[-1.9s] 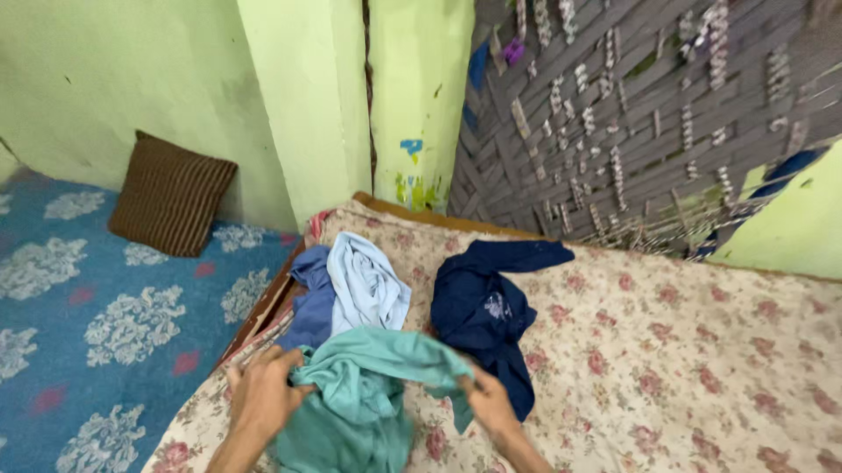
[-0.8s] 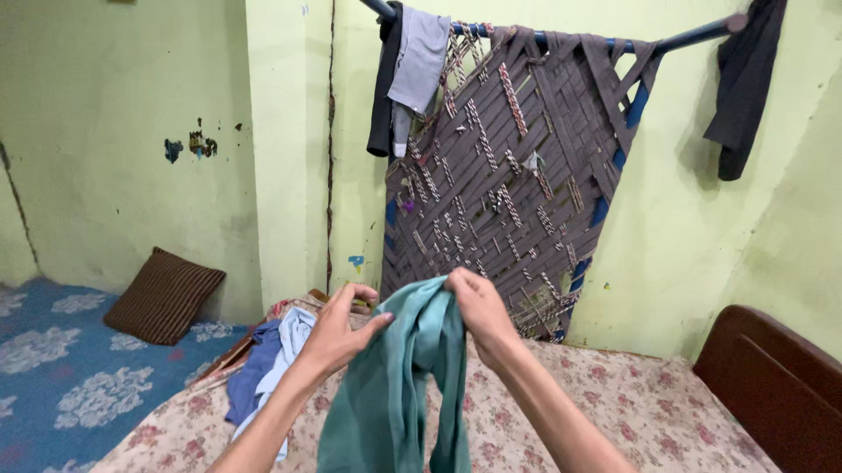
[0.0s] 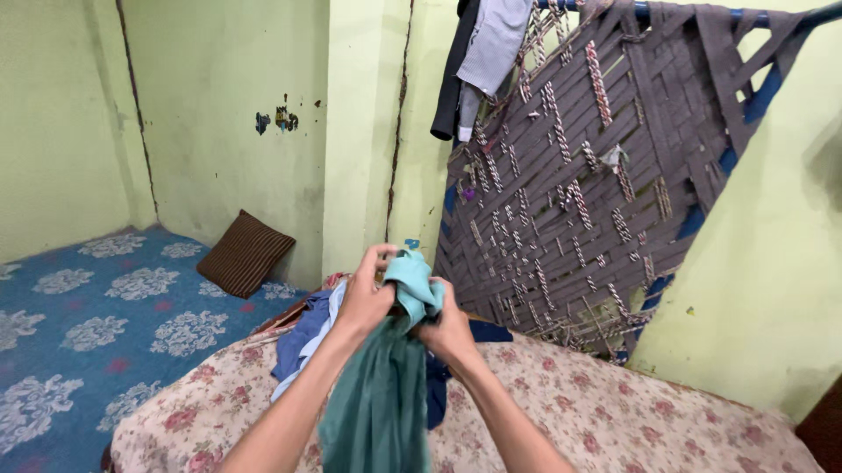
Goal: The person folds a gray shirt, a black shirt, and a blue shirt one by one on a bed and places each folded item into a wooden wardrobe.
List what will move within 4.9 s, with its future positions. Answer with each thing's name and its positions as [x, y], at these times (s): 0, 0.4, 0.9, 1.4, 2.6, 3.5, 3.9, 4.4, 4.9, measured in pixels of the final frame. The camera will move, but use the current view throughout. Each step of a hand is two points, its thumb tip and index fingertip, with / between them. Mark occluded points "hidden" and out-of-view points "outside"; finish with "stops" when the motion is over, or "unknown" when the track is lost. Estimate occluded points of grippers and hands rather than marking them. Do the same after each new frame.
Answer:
teal green shirt: [385, 374] [339, 298] [336, 368] [338, 386] stops
navy blue long-sleeved shirt: [438, 381] [438, 381] [438, 381] [423, 358] [414, 327] [389, 414] [380, 397] [373, 371] [375, 409]
left hand: [390, 283]/[390, 255] [335, 249]/[348, 222] [374, 385]/[376, 383] [418, 388]/[419, 388] [435, 249]/[451, 247] [369, 256]/[387, 254] [360, 187]/[412, 229] [323, 268]/[350, 266] [313, 263]/[320, 264]
right hand: [405, 328]/[431, 282] [346, 261]/[366, 229] [410, 384]/[416, 389] [442, 402]/[451, 399] [485, 309]/[498, 278] [517, 313]/[511, 323] [431, 273]/[432, 253] [479, 235]/[469, 227] [538, 336]/[536, 321]

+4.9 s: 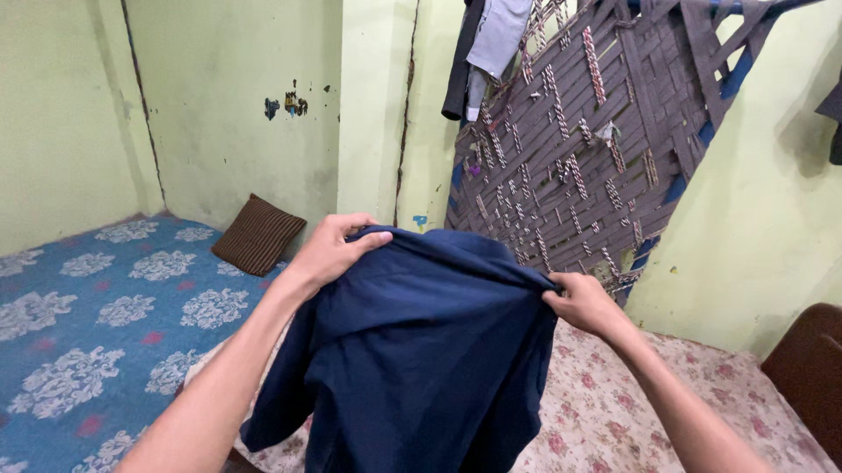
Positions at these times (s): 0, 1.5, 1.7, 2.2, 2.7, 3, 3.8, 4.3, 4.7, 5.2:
navy blue long-sleeved shirt: [421, 355] [514, 334] [502, 348] [485, 379] [503, 385] [483, 390] [483, 414] [478, 430] [478, 436] [495, 389]
left hand: [385, 234]/[385, 237] [449, 264]/[456, 258] [450, 291]/[448, 275] [532, 390]/[532, 387] [502, 387]/[504, 385] [417, 405]/[402, 397] [420, 421]/[399, 428] [394, 444]/[371, 439] [406, 393]/[390, 397] [422, 317]/[410, 306]
right hand: [549, 294]/[545, 283] [601, 304]/[606, 302] [580, 340]/[588, 327] outside outside outside outside outside outside [624, 395]/[623, 395]

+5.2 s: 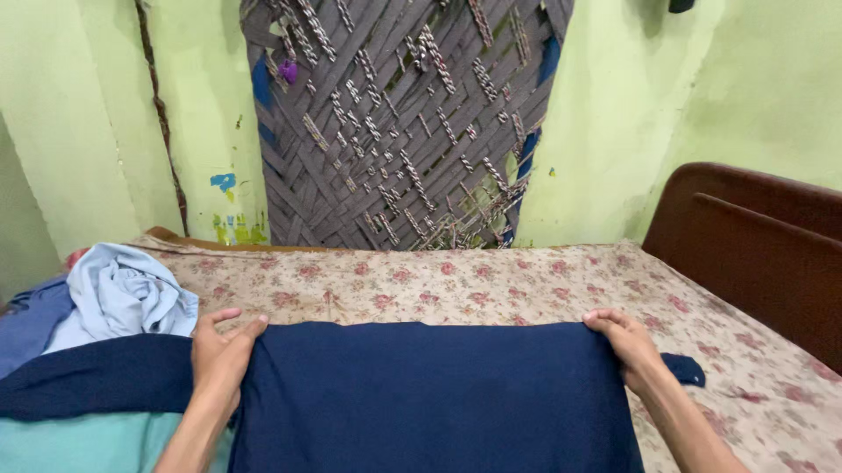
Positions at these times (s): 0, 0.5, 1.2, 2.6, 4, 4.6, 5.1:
navy blue long-sleeved shirt: [432, 394] [415, 407] [434, 414] [421, 409] [409, 393] [436, 381] [404, 393]
left hand: [263, 323]/[234, 311] [307, 399]/[277, 406] [301, 390]/[291, 331] [376, 430]/[368, 397] [551, 353]/[544, 357] [381, 348]/[356, 351] [492, 389]/[474, 369]
right hand: [590, 322]/[588, 323] [533, 393]/[558, 393] [578, 350]/[575, 331] [489, 416]/[501, 382] [645, 347]/[648, 364] [412, 412]/[411, 398] [521, 349]/[526, 343]

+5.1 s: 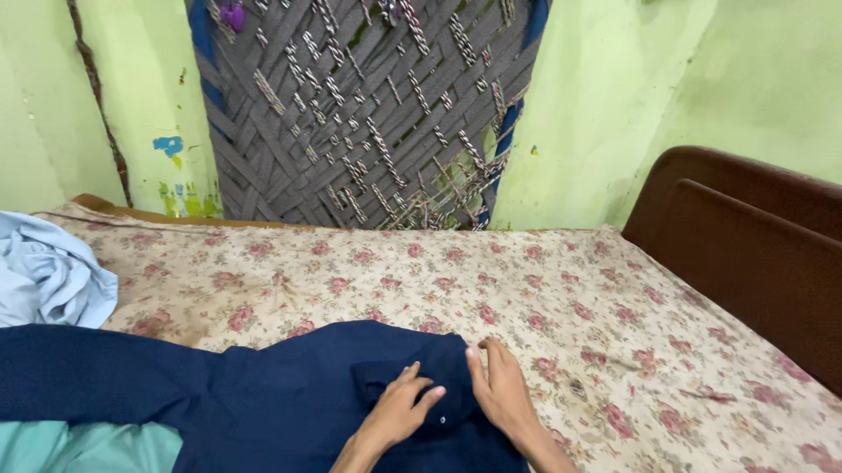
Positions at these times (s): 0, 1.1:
navy blue long-sleeved shirt: [335, 401] [310, 411]
left hand: [440, 393]/[423, 369] [65, 321]/[55, 325]
right hand: [472, 351]/[481, 342] [325, 367]/[335, 385]

